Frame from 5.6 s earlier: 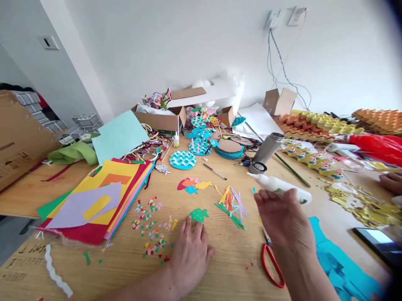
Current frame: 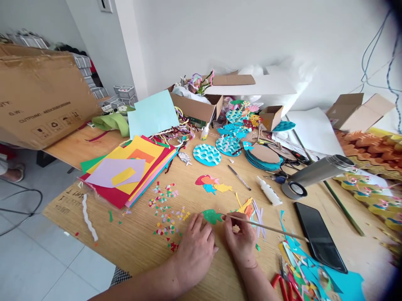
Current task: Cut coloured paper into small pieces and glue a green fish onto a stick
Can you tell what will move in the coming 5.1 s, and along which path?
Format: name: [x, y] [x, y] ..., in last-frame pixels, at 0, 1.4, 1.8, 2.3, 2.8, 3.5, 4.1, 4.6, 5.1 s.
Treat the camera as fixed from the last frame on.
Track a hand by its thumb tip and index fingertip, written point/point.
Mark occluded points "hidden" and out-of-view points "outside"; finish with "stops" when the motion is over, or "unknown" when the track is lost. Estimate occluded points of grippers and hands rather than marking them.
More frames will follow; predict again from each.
long thin wooden stick: [261, 226] [278, 258] [282, 247] [285, 230] [239, 221] [225, 222] [246, 215] [237, 211] [236, 211]
left hand: [218, 247]/[212, 233] [191, 205]/[216, 214] [185, 196]/[203, 190] [146, 171]/[165, 175] [186, 182]/[187, 186] [185, 182]/[187, 185] [192, 210]/[202, 215] [196, 216]/[201, 220] [197, 217]/[202, 220]
right hand: [226, 217]/[226, 219] [217, 225]/[217, 226] [221, 220]/[223, 220] [236, 215]/[234, 218] [205, 220]/[204, 222] [199, 221]/[197, 223] [219, 211]/[217, 215] [215, 210]/[213, 214] [214, 210]/[212, 213]

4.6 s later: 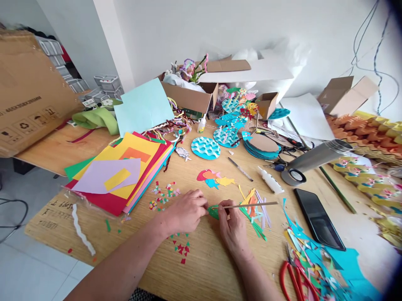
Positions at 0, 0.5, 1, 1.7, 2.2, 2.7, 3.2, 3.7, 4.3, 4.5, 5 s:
long thin wooden stick: [244, 206] [243, 205] [242, 205] [242, 205] [242, 205] [242, 206] [247, 203] [256, 205] [266, 214] [252, 217] [217, 213]
left hand: [202, 215]/[208, 218] [202, 216]/[208, 218] [203, 215]/[209, 217] [202, 216]/[208, 218] [205, 211]/[207, 214] [206, 211]/[208, 214] [204, 210]/[208, 213] [203, 210]/[210, 212] [184, 171]/[175, 191] [181, 170]/[171, 191] [176, 169]/[171, 194]
right hand: [221, 206]/[219, 211] [220, 206]/[219, 210] [220, 207]/[218, 210] [220, 207]/[218, 210] [219, 207]/[218, 211] [219, 207]/[217, 211] [221, 205]/[220, 210] [226, 205]/[225, 210] [223, 210]/[223, 212] [212, 215]/[211, 216] [191, 217]/[190, 222]

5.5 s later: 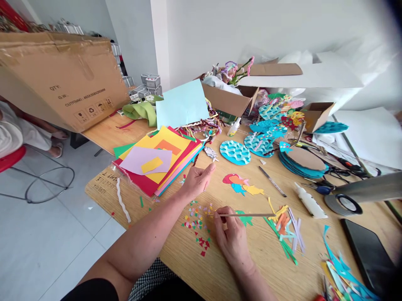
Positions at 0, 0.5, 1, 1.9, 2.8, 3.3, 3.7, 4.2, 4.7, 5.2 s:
long thin wooden stick: [242, 216] [298, 216] [283, 218] [275, 215] [272, 214] [273, 214] [271, 213] [278, 213] [281, 215] [276, 214]
left hand: [214, 165]/[203, 189] [239, 202]/[225, 215] [241, 213]/[231, 223] [242, 217]/[233, 225] [240, 216]/[232, 224] [240, 220]/[236, 222] [238, 223]/[232, 220] [239, 225]/[233, 221] stops
right hand: [217, 215]/[215, 219] [261, 212]/[258, 217] [253, 215]/[251, 221] [249, 216]/[247, 221] [247, 216]/[246, 221] [247, 216]/[247, 221] [247, 215]/[245, 220] [250, 214]/[248, 220] stops

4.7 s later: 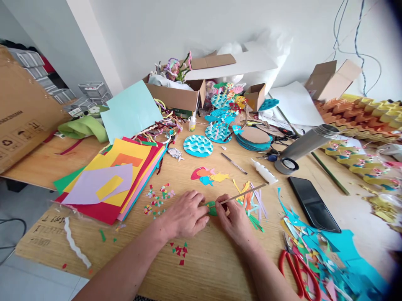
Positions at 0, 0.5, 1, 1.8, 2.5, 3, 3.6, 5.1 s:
long thin wooden stick: [239, 196] [236, 196] [234, 196] [240, 194] [240, 196] [255, 199] [256, 199] [251, 256]
left hand: [208, 218]/[205, 215] [208, 217]/[206, 215] [207, 213]/[207, 213] [206, 216]/[207, 215] [206, 214]/[206, 214] [200, 198]/[204, 199] [189, 187]/[183, 187] [182, 181]/[183, 167]
right hand: [217, 203]/[216, 208] [216, 205]/[215, 210] [215, 206]/[214, 211] [218, 203]/[217, 209] [216, 203]/[215, 208] [220, 203]/[219, 205] [217, 203]/[218, 205] [210, 245]/[205, 252]

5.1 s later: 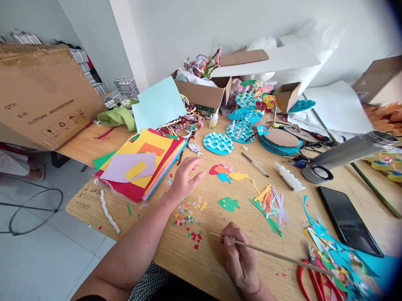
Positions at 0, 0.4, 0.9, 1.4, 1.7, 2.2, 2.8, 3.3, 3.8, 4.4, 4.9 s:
long thin wooden stick: [270, 253] [281, 245] [277, 238] [249, 236] [237, 238] [235, 245] [250, 237] [271, 197] [263, 195] [260, 194] [259, 193]
left hand: [203, 173]/[205, 160] [212, 194]/[222, 199] [221, 202]/[223, 203] [220, 199]/[223, 200] [219, 196]/[220, 198] unknown
right hand: [227, 236]/[222, 241] [236, 229]/[230, 233] [236, 227]/[230, 234] [219, 233]/[219, 241] [212, 238]/[212, 246] [209, 245]/[208, 252] [219, 234]/[214, 241] [243, 198]/[239, 203] [240, 199]/[236, 204] stops

